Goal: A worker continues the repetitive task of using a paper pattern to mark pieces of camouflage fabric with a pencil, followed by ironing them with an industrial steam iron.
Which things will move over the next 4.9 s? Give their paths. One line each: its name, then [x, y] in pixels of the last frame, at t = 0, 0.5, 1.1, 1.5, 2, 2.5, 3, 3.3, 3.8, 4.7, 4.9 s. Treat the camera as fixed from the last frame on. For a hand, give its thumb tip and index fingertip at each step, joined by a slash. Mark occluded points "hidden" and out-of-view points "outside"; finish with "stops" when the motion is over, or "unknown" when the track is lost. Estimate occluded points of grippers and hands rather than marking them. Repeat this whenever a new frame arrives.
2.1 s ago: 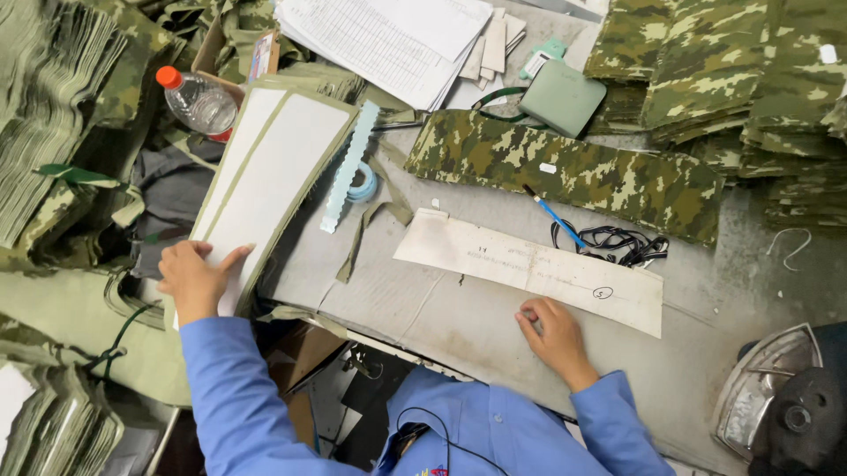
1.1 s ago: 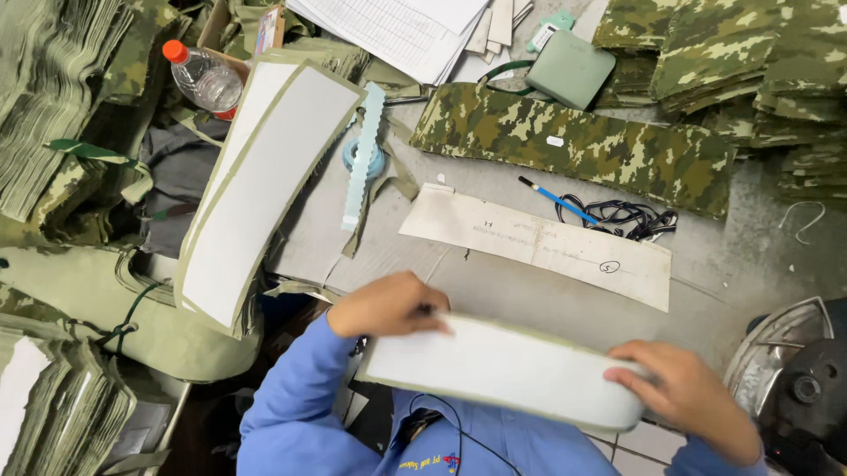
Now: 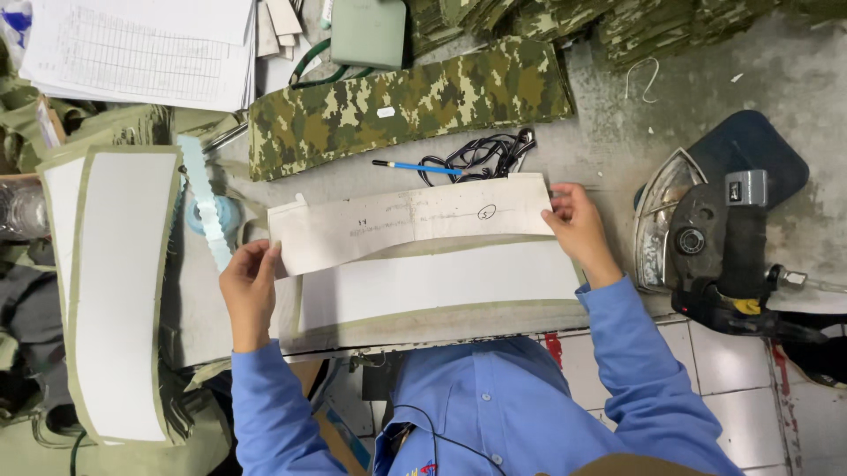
paper pattern template: [412, 216] [441, 277] [438, 277] [440, 280] [414, 283] [395, 283] [391, 283] [409, 284] [420, 278] [432, 275] [432, 276]
camouflage fabric piece with white backing: [437, 282] [437, 282] [437, 282] [437, 282] [437, 282] [437, 282] [437, 282] [437, 282] [437, 282] [423, 246] [424, 245]
black thread snips with lanyard: [513, 155] [513, 155] [513, 155] [501, 162] [416, 193] [307, 241] [307, 245] [385, 224] [524, 208] [511, 171] [511, 171]
left hand: [272, 245]/[268, 242] [308, 302]/[302, 302] [304, 302]/[302, 302] [308, 301]/[307, 301] [303, 299]/[306, 297] [301, 299]/[302, 297] [301, 298]/[302, 296] [305, 298]/[300, 296] [488, 247]/[484, 235] [515, 243]/[512, 245] [516, 247]/[516, 244]
right hand: [544, 212]/[556, 187] [570, 275]/[570, 265] [570, 272]/[567, 262] [519, 173]/[497, 165] [441, 185]/[425, 186] [327, 254]/[334, 226] [327, 259]/[331, 231] [404, 242]/[406, 212] [527, 229]/[532, 199] [544, 204]/[530, 157] [681, 192]/[724, 141]

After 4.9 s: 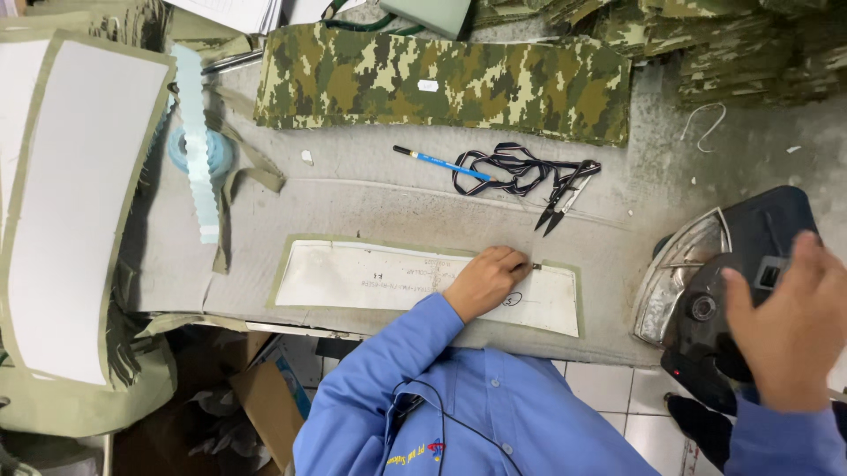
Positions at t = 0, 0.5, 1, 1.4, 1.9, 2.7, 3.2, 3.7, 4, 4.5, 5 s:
paper pattern template: [431, 279] [418, 277] [412, 285] [381, 283] [329, 294] [434, 287] [432, 223] [416, 207] stops
camouflage fabric piece with white backing: [434, 250] [421, 250] [399, 256] [302, 248] [200, 253] [350, 348] [350, 348] [372, 346] [518, 219] [428, 69] [398, 88]
industrial steam iron: [712, 304] [598, 328] [499, 282] [440, 268] [380, 259] [702, 303] [682, 280] stops
blue pencil: [442, 164] [442, 164] [442, 164] [442, 164] [442, 164] [442, 164] [442, 164] [442, 164] [442, 164] [442, 164] [406, 130]
left hand: [526, 271]/[525, 267] [519, 272]/[515, 267] [395, 263]/[405, 257] [336, 245]/[340, 240] [310, 267]/[303, 247] [298, 270]/[287, 260] [268, 275]/[231, 252] [288, 269]/[287, 223] [363, 227]/[379, 205] [346, 35]/[336, 19] [210, 207]/[188, 206]
right hand: [717, 269]/[780, 233] [598, 327]/[604, 283] [487, 297]/[471, 256] [422, 285]/[406, 244] [352, 282]/[332, 241] [717, 272]/[788, 245] [475, 207]/[474, 200] [338, 295]/[331, 273] [651, 193]/[738, 204] [541, 104]/[584, 74] [415, 157]/[422, 147]

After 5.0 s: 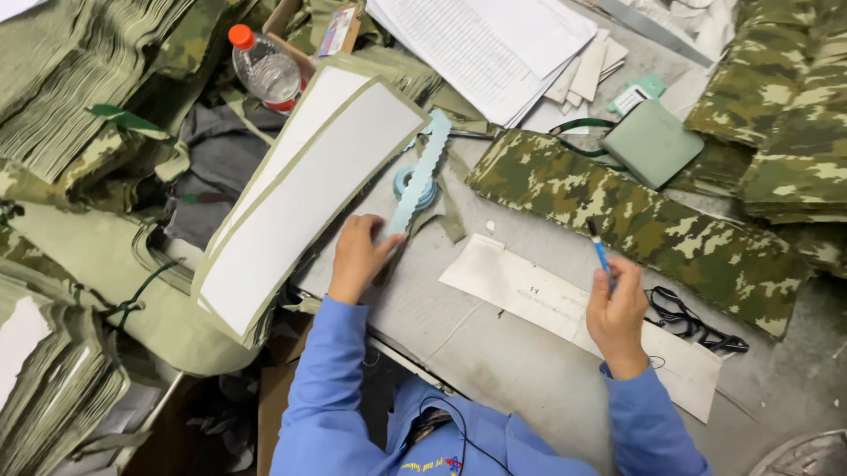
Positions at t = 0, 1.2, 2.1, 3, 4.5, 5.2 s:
camouflage fabric piece with white backing: [307, 198] [307, 198] [310, 191] [353, 193] [523, 351] [526, 355]
blue pencil: [600, 250] [672, 191] [676, 251] [698, 253] [686, 253] [629, 249]
left hand: [401, 235]/[380, 226] [351, 219]/[339, 214] [296, 208]/[257, 200] [327, 221]/[315, 223] [520, 342]/[509, 333] [520, 348]/[509, 340]
right hand: [596, 274]/[603, 268] [654, 206]/[661, 223] [633, 224]/[639, 233] [649, 237]/[658, 247] [636, 219]/[645, 229] [622, 259]/[631, 250]

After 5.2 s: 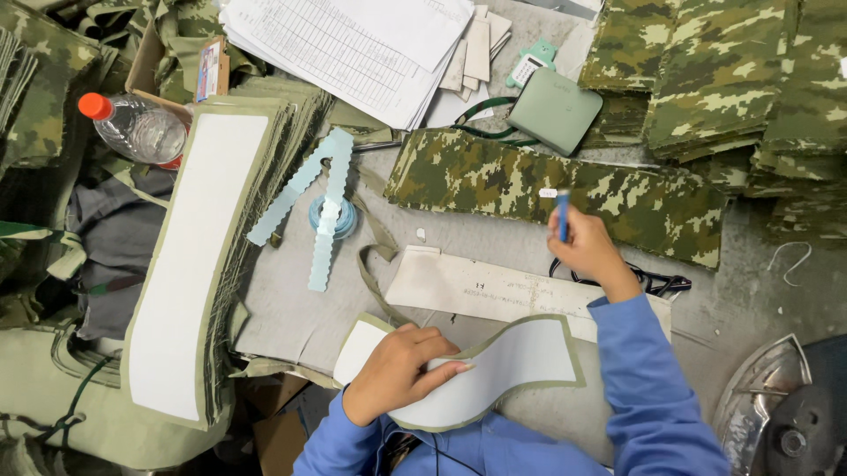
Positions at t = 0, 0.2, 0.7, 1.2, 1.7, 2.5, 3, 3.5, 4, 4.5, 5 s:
paper pattern template: [529, 296] [529, 296] [529, 296] [531, 294] [560, 295] [513, 357] [518, 358] [529, 362] stops
camouflage fabric piece with white backing: [474, 370] [478, 375] [514, 363] [530, 342] stops
black thread snips with lanyard: [671, 284] [671, 284] [671, 284] [671, 284] [671, 284] [671, 284] [648, 312] [649, 305] [449, 287] [443, 286] [569, 319]
blue pencil: [562, 218] [534, 222] [535, 261] stops
narrow olive fabric scrap: [365, 257] [365, 257] [365, 257] [293, 249] [294, 258] stops
left hand: [465, 367]/[455, 358] [474, 376]/[462, 365] [404, 314]/[392, 295] [315, 283]/[306, 263] [402, 283]/[403, 282] [395, 323]/[390, 319] [391, 331]/[389, 323] [391, 330]/[392, 322] [417, 341]/[423, 329] [417, 341]/[422, 328] [440, 338]/[436, 331]
right hand: [555, 234]/[561, 224] [537, 287]/[545, 241] [589, 352]/[596, 347] [649, 347]/[685, 325] [732, 385]/[751, 379] [650, 407]/[656, 393] [654, 324]/[638, 306] [660, 302]/[647, 294] [439, 302]/[459, 272] [434, 309]/[449, 276] [562, 339]/[578, 305]

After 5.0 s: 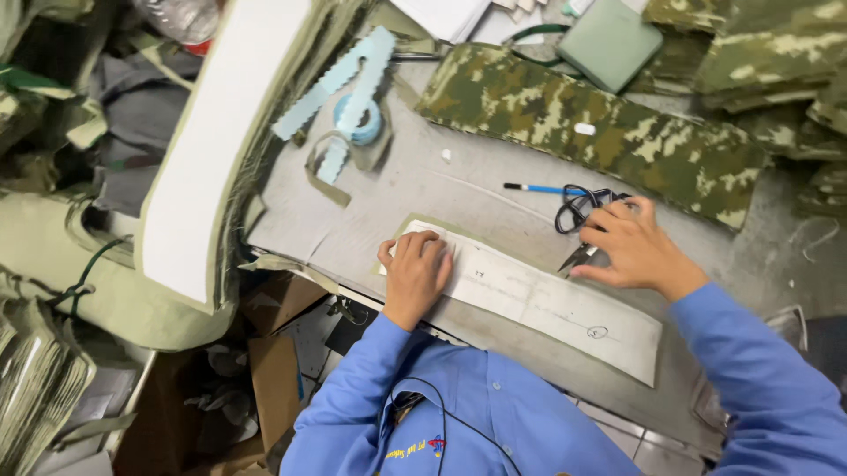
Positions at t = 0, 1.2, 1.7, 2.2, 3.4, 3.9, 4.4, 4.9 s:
paper pattern template: [529, 297] [514, 289] [512, 287] [505, 284] [483, 286] [459, 279] [451, 280] [527, 299]
camouflage fabric piece with white backing: [540, 268] [534, 263] [537, 260] [533, 261] [482, 236] [454, 217] [458, 225] [580, 285]
black thread snips with lanyard: [580, 255] [655, 285] [686, 242] stops
industrial steam iron: [774, 344] [774, 344] [774, 344] [687, 383] [551, 275] [522, 256] [520, 282] [760, 390]
left hand: [449, 255]/[445, 248] [618, 301]/[616, 303] [610, 310]/[614, 304] [608, 309]/[609, 303] [455, 244]/[467, 238] [445, 243]/[439, 239] [448, 262]/[449, 232] [409, 244]/[406, 234]
right hand: [570, 274]/[591, 244] [638, 303]/[650, 271] [834, 373]/outside [704, 375]/[718, 346] [546, 284]/[555, 248] [510, 272]/[516, 237] [512, 297]/[519, 267] [780, 372]/[825, 381]

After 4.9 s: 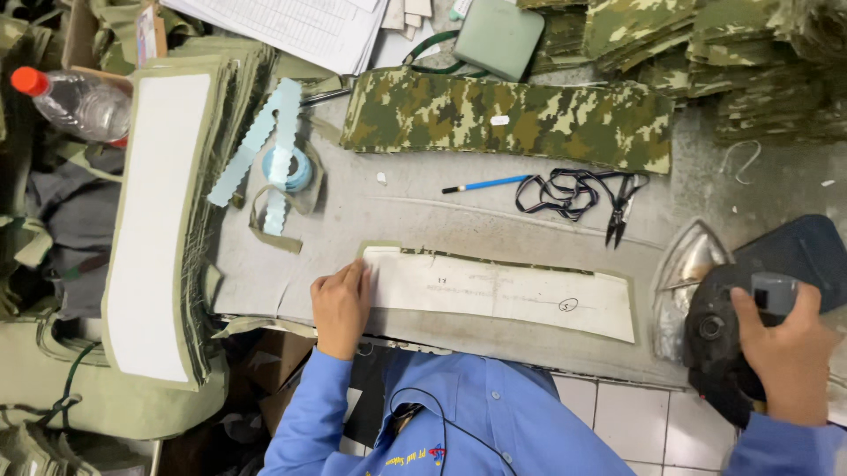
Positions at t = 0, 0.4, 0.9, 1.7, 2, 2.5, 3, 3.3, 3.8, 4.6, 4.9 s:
paper pattern template: [495, 291] [492, 289] [495, 230] [481, 216] stops
camouflage fabric piece with white backing: [496, 262] [496, 262] [496, 262] [642, 220] [551, 146] [493, 117] stops
industrial steam iron: [721, 317] [730, 294] stops
blue pencil: [486, 184] [486, 184] [486, 184] [486, 184] [480, 183] [471, 181] [421, 174] [393, 191] [422, 278] [391, 245] [461, 137]
light blue label strip: [285, 136] [285, 136] [285, 136] [285, 136] [285, 136] [285, 136] [284, 142] [307, 151] [340, 216] [396, 274] [346, 255]
narrow olive fabric scrap: [257, 209] [257, 209] [257, 209] [257, 209] [257, 209] [257, 209] [269, 201] [319, 199] [362, 213] [384, 214] [379, 221]
left hand: [367, 270]/[363, 262] [361, 271]/[353, 272] [350, 247]/[330, 233] [464, 258]/[475, 237] [417, 129]/[415, 127] [420, 152]/[420, 130] [243, 186]/[256, 193] [322, 217]/[319, 209] [337, 204]/[337, 190] [404, 243]/[392, 258] [350, 220]/[331, 198]
right hand: [738, 294]/[780, 291] [652, 294]/[666, 290] [637, 251]/[656, 244] [639, 233]/[696, 215] [647, 165]/[722, 141] [507, 185]/[503, 168] [431, 188]/[439, 187] [386, 212]/[383, 206] [423, 288]/[422, 275] [388, 231]/[390, 229] [485, 127]/[486, 124]

